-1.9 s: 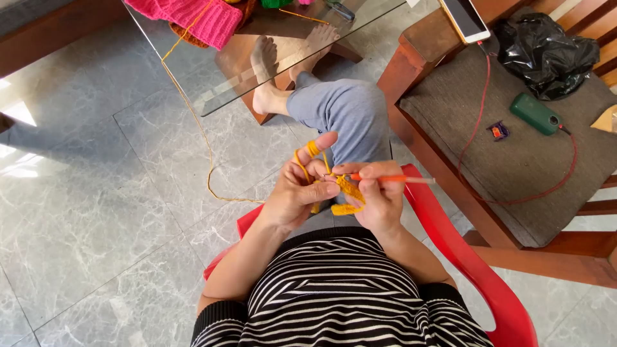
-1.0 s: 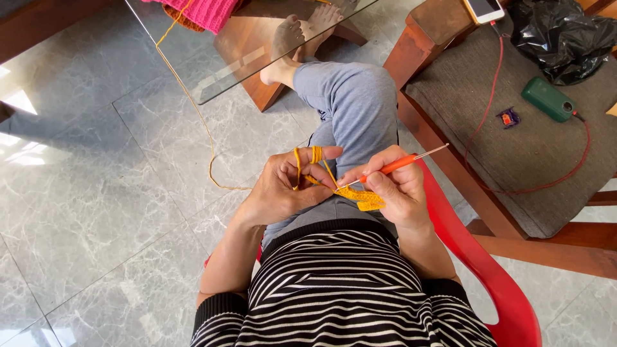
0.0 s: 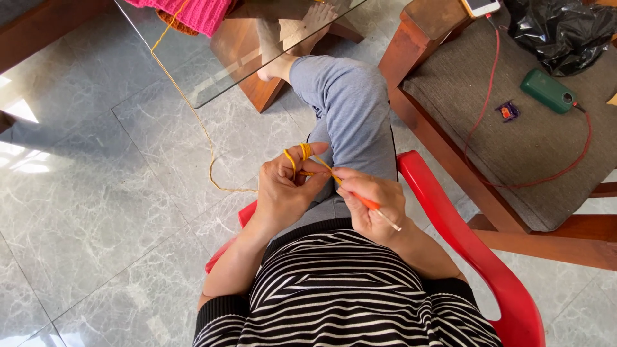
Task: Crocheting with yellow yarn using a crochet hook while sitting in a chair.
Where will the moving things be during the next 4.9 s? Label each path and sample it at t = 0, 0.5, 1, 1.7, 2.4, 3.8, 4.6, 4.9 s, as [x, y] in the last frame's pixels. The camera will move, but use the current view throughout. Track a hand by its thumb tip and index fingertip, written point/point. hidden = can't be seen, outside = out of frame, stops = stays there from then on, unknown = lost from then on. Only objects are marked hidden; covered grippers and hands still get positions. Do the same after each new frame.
orange crochet hook: [369, 203] [362, 204] [382, 208] [390, 161] [383, 173] [394, 203] [391, 191] [381, 194]
yellow crochet piece with yarn: [337, 180] [339, 175] [342, 183] [357, 181] [352, 199] [349, 189] [350, 201] [348, 187]
left hand: [323, 178]/[324, 153] [336, 174]/[324, 135] [330, 175]/[321, 150] [331, 174]/[319, 141] [295, 238]/[311, 132] [339, 190]/[305, 124] [346, 203]/[340, 151] [344, 187]/[329, 139]
right hand: [339, 189]/[340, 186] [340, 184]/[341, 185] [354, 197]/[360, 190] [367, 166]/[367, 160] [361, 184]/[358, 179] [371, 197]/[375, 189] [364, 195]/[368, 186] [352, 191]/[357, 182]

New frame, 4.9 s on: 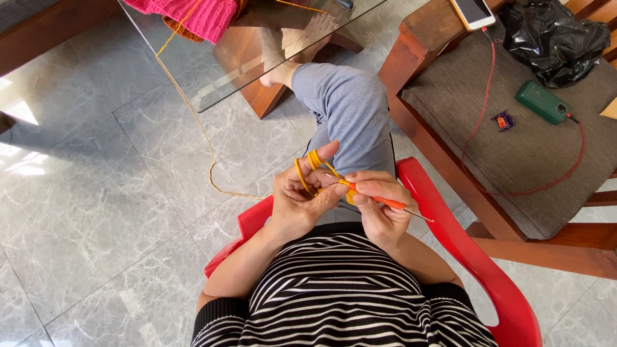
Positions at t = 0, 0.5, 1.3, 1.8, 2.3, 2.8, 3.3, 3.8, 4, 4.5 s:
orange crochet hook: [382, 200] [381, 196] [399, 200] [384, 183] [378, 179] [387, 171] [389, 175] [389, 178] [397, 176] [392, 204]
yellow crochet piece with yarn: [349, 192] [343, 188] [347, 211] [349, 204] [349, 202] [366, 202] [363, 206] [362, 212] [370, 208] [355, 204]
left hand: [345, 191]/[332, 145] [340, 191]/[322, 136] [329, 206]/[332, 175] [347, 214]/[343, 181] [350, 190]/[346, 155] [319, 178]/[312, 133] [333, 184]/[288, 113] [333, 186]/[295, 112] [310, 170]/[301, 173] [349, 198]/[320, 133]
right hand: [354, 196]/[358, 187] [355, 192]/[357, 187] [383, 201]/[380, 196] [371, 190]/[368, 185] [357, 183]/[354, 178] [376, 181]/[373, 181] [373, 187]/[370, 186] [372, 191]/[369, 190] [383, 186]/[381, 186] [363, 199]/[365, 192]

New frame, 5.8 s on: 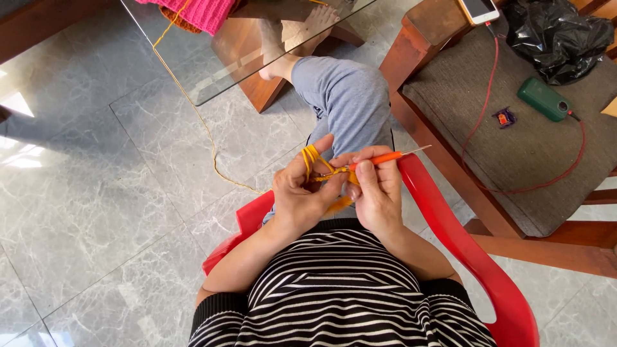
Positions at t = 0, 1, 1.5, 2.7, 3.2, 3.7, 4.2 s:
orange crochet hook: [378, 160] [396, 160] [399, 174] [392, 206] [378, 174] [390, 173] [389, 189]
yellow crochet piece with yarn: [349, 181] [366, 187] [361, 191] [352, 191] [347, 184] [361, 198] [355, 200]
left hand: [344, 176]/[327, 139] [345, 189]/[347, 161] [339, 184]/[343, 170] [334, 180]/[327, 149] [350, 184]/[344, 154] [316, 165]/[299, 105] [357, 210]/[319, 124]
right hand: [364, 161]/[360, 160] [377, 166]/[374, 168] [370, 178]/[369, 175] [366, 198]/[370, 193] [357, 174]/[357, 171] [373, 182]/[371, 179] [365, 193]/[367, 185]

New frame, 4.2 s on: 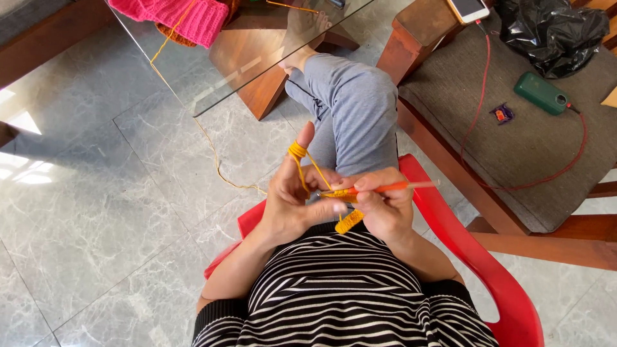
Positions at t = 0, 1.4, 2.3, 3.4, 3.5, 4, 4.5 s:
orange crochet hook: [381, 189] [391, 195] [381, 195] [384, 211] [386, 213] [391, 195] [369, 173]
yellow crochet piece with yarn: [347, 200] [343, 205] [345, 196] [333, 193] [334, 196] [319, 225] [324, 190]
left hand: [348, 210]/[308, 128] [329, 200]/[318, 150] [334, 189]/[314, 137] [328, 195]/[314, 149] [328, 197]/[317, 153] [319, 216]/[325, 191] [344, 188]/[338, 166]
right hand: [357, 193]/[359, 185] [369, 192]/[368, 189] [358, 193]/[358, 185] [361, 210]/[360, 201] [363, 211]/[362, 202] [371, 204]/[365, 198] [355, 178]/[351, 176]

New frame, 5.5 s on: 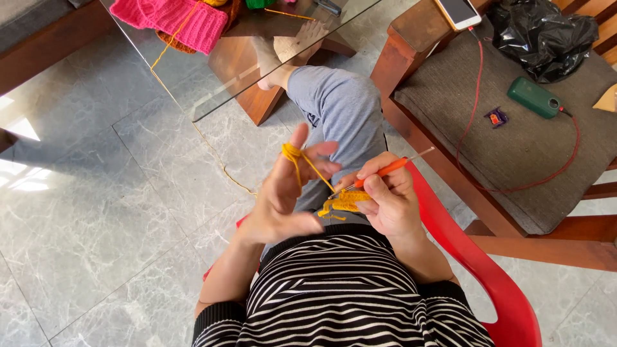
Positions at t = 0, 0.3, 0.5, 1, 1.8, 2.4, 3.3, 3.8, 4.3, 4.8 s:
orange crochet hook: [384, 171] [379, 218] [349, 219] [379, 184] [382, 183] [389, 190] [387, 171] [388, 187] [368, 209] [363, 207]
yellow crochet piece with yarn: [348, 201] [344, 186] [369, 182] [342, 196] [342, 200] [343, 188] [352, 197] [347, 196] [337, 185] [344, 178]
left hand: [325, 233]/[302, 124] [339, 191]/[291, 123] [338, 192]/[305, 130] [335, 199]/[326, 134] [323, 191]/[322, 151] [321, 186]/[311, 135] [329, 193]/[330, 149] [328, 188]/[326, 156] [325, 177]/[319, 156] [340, 181]/[318, 135]
right hand: [368, 179]/[364, 178] [344, 205]/[348, 199] [341, 205]/[326, 204] [361, 187]/[358, 182] [356, 186]/[354, 183] [361, 185]/[359, 182] [370, 179]/[366, 180] [360, 188]/[359, 186] [340, 195]/[341, 190] [342, 195]/[344, 191]

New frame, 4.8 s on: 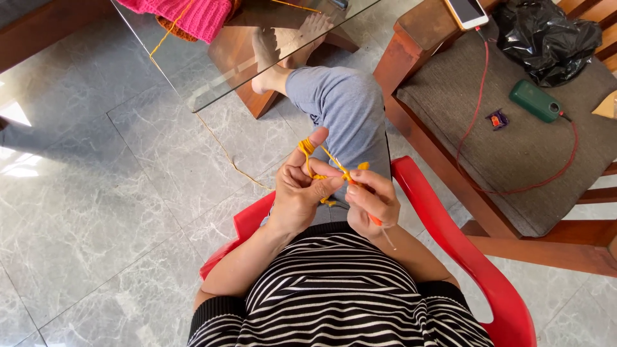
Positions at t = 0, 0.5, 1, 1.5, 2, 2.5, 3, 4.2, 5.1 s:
orange crochet hook: [366, 207] [391, 208] [394, 214] [390, 190] [400, 173] [380, 196] [383, 216] [362, 225] [384, 203]
yellow crochet piece with yarn: [349, 176] [350, 188] [350, 191] [348, 191] [362, 197] [347, 198] stops
left hand: [345, 180]/[324, 132] [330, 182]/[320, 145] [329, 181]/[320, 166] [340, 185]/[333, 168] [320, 160]/[309, 154] [345, 207]/[292, 122] [347, 205]/[307, 128] [342, 203]/[289, 132] [341, 208]/[304, 132]
right hand: [346, 194]/[349, 190] [365, 201]/[366, 192] [367, 206]/[368, 199] [365, 189]/[368, 184] [388, 179]/[383, 176] [359, 199]/[359, 192] [350, 209]/[352, 202] [344, 208]/[339, 209] [368, 205]/[359, 197]

